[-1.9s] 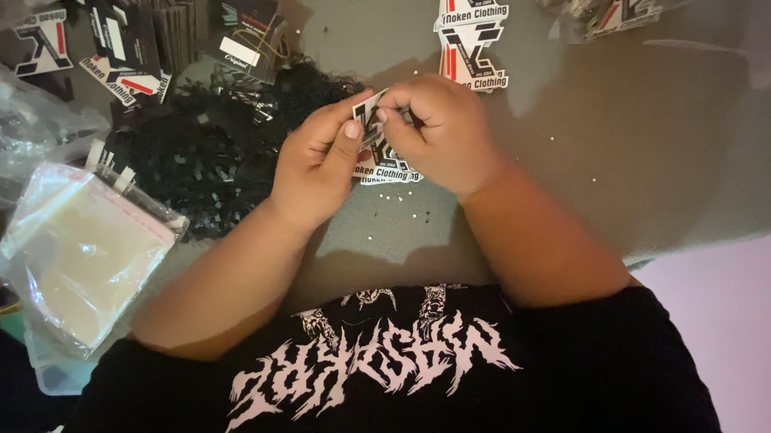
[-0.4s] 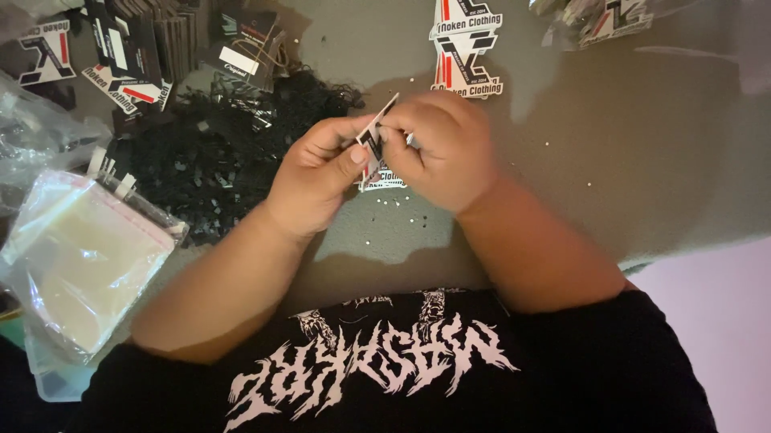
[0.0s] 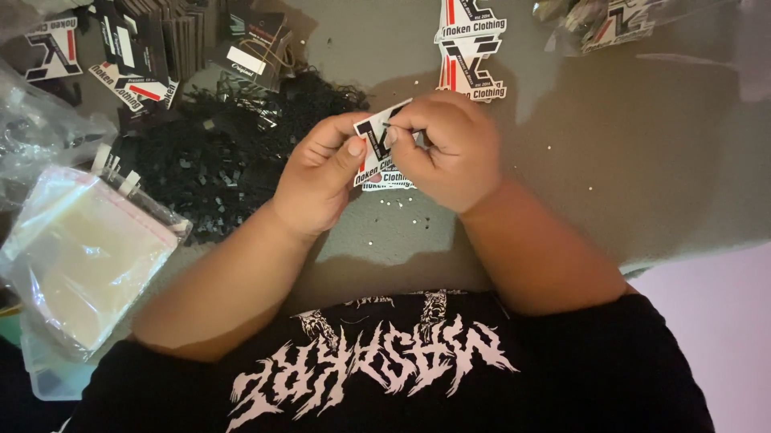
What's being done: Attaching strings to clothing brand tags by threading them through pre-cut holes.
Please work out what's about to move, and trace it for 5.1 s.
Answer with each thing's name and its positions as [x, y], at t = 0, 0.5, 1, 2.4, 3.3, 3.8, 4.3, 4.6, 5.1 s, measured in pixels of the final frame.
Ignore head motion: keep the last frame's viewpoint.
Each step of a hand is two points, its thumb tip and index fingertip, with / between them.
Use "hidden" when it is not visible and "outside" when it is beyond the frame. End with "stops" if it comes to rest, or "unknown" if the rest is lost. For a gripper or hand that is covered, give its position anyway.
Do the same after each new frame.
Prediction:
Noken Clothing logo tag: [377, 144] [384, 136] [376, 131] [374, 136] [374, 157] [380, 165] [377, 175] [372, 175] [369, 158]
left hand: [361, 142]/[373, 123] [387, 160]/[376, 144] [389, 159]/[368, 114] [356, 140]/[370, 124] [374, 138]/[375, 130] [380, 147]/[379, 139] [385, 162]/[375, 152] [383, 165]/[374, 132] [356, 137]/[356, 134]
right hand: [397, 122]/[393, 130] [400, 117]/[397, 135] [395, 120]/[391, 133] [389, 122]/[385, 133] [374, 142]/[371, 139] [377, 149]/[382, 149] [381, 167]/[384, 165] [383, 166]/[385, 164] [399, 130]/[380, 129]

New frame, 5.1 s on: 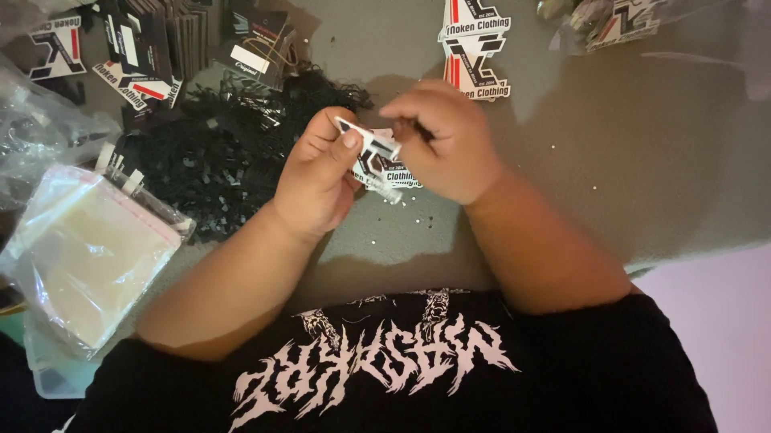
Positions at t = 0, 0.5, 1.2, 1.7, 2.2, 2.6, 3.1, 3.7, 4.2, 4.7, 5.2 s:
Noken Clothing logo tag: [371, 159] [391, 166] [355, 175] [338, 144] [358, 155] [334, 172] [362, 175] [371, 166] [370, 173] [376, 176] [352, 177]
thin black tag string: hidden hidden hidden [433, 111] [403, 125] hidden hidden hidden hidden hidden [383, 176]
left hand: [358, 138]/[357, 134] [382, 154]/[388, 157] [351, 155]/[365, 157] [332, 125]/[342, 129] [351, 134]/[353, 142] [342, 149]/[344, 158] [365, 154]/[368, 158] [362, 141]/[376, 137] [365, 153]/[380, 148] [369, 153]/[386, 140] [358, 157]/[364, 170]
right hand: [401, 131]/[381, 129] [412, 132]/[402, 137] [389, 131]/[383, 129] [457, 104]/[464, 122] [418, 104]/[416, 79] [395, 137]/[398, 132] [378, 154]/[382, 156] [377, 147]/[377, 147] [366, 153]/[362, 157] [383, 152]/[381, 153] [383, 149]/[382, 151]

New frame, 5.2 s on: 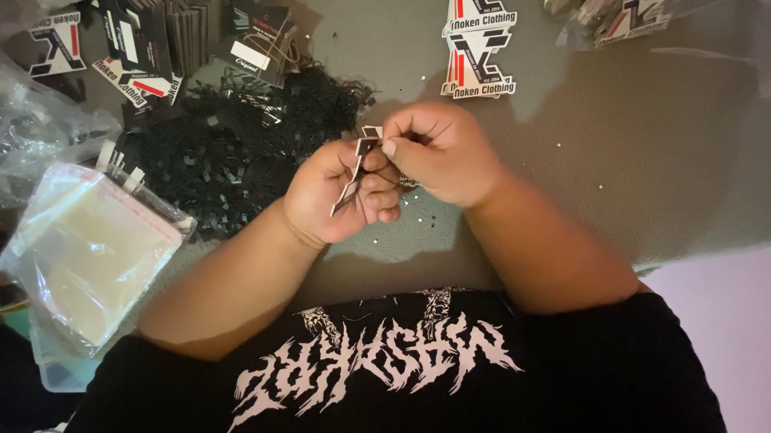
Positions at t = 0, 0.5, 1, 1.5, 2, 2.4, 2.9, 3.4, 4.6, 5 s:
Noken Clothing logo tag: [354, 176] [371, 176] [377, 150] [391, 163] [372, 144] [374, 145] [394, 74] stops
thin black tag string: [385, 174] [390, 161] [395, 147] [400, 133] [418, 121] [391, 121] hidden hidden [417, 62] [417, 62]
thin black tag string: hidden hidden hidden hidden hidden hidden hidden hidden [406, 76] [437, 98]
left hand: [360, 155]/[366, 168] [375, 154]/[377, 164] [359, 132]/[374, 144] [375, 144]/[373, 165] [350, 124]/[362, 129] [358, 129]/[370, 120] [359, 131]/[366, 102] [339, 130]/[340, 96] [335, 107]/[344, 101] [327, 102]/[335, 92]
right hand: [385, 147]/[384, 149] [383, 151]/[381, 154] [422, 112]/[378, 125] [402, 116]/[398, 124] [526, 39]/[512, 44] [384, 184]/[384, 101] [399, 114]/[412, 31] [397, 106]/[406, 40] [440, 65]/[437, 74] [511, 38]/[518, 55]

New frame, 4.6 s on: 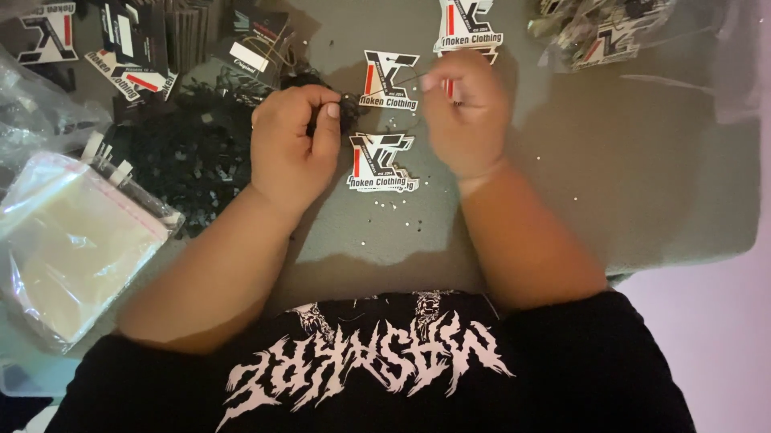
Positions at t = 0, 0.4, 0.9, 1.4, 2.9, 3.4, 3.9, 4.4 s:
Noken Clothing logo tag: [378, 161] [378, 161] [378, 161] [381, 156] [402, 177] [328, 115] [295, 78] [353, 120]
thin black tag string: [400, 83] [429, 105] [393, 93] hidden hidden [374, 126] [389, 105] [411, 90]
left hand: [331, 108]/[339, 104] [323, 104]/[331, 94] [378, 165]/[368, 119] [369, 152]/[369, 114] [392, 178]/[385, 176] [321, 120]/[325, 141] [303, 95]/[305, 107] [352, 130]/[357, 150]
right hand: [433, 75]/[429, 82] [499, 54]/[505, 70] [403, 99]/[395, 96] [387, 137]/[392, 142] [399, 160]/[397, 168] [386, 128]/[396, 138] [432, 104]/[444, 123] [431, 98]/[430, 83]

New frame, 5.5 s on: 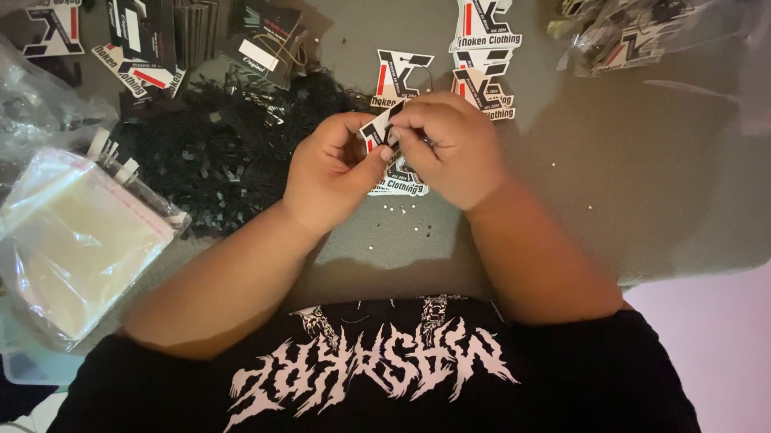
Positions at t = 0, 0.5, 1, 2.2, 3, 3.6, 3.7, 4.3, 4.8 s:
Noken Clothing logo tag: [383, 138] [390, 138] [391, 150] [392, 150] [392, 145] [391, 143] [389, 142] [391, 152] [392, 146]
thin black tag string: [392, 127] [397, 132] [398, 139] [398, 155] hidden hidden hidden [400, 137] [401, 134]
left hand: [382, 153]/[376, 127] [384, 156]/[385, 125] [386, 153]/[390, 124] [386, 160]/[395, 138] [392, 164]/[386, 148] [392, 160]/[393, 130] [389, 162]/[388, 131] [384, 161]/[398, 138] [386, 158]/[386, 127]
right hand: [399, 125]/[397, 123] [403, 123]/[402, 128] [405, 131]/[401, 130] [401, 143]/[406, 160] [395, 153]/[398, 157] [399, 144]/[396, 153] [400, 144]/[397, 152] [405, 135]/[408, 142] [408, 131]/[407, 136]

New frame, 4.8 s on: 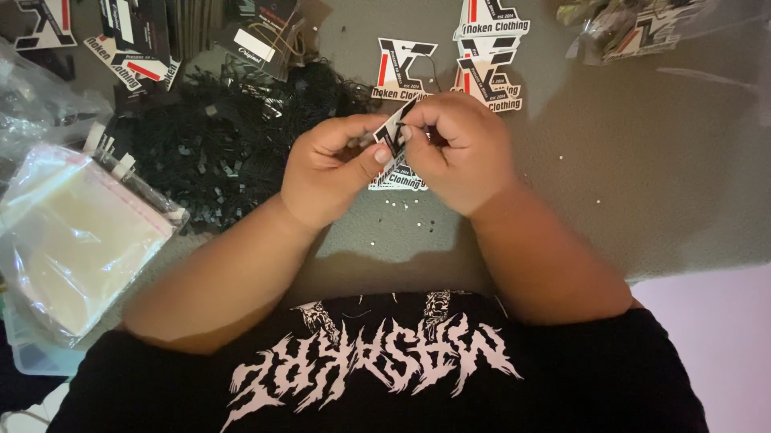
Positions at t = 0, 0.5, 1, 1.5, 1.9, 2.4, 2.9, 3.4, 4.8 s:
Noken Clothing logo tag: [393, 140] [395, 152] [396, 161] [397, 162] [386, 172] [394, 155] [391, 154] [381, 180] [389, 171]
left hand: [387, 153]/[386, 120] [382, 148]/[390, 125] [396, 153]/[398, 127] [394, 158]/[394, 141] [381, 153]/[391, 142] [392, 153]/[397, 141] [393, 161]/[384, 154] [385, 155]/[387, 143] [378, 149]/[378, 135]
right hand: [409, 124]/[408, 130] [411, 130]/[409, 138] [406, 130]/[408, 143] [405, 147]/[407, 156] [401, 152]/[401, 161] [403, 142]/[404, 154] [404, 149]/[405, 160] [393, 157]/[396, 162] [393, 142]/[385, 152]

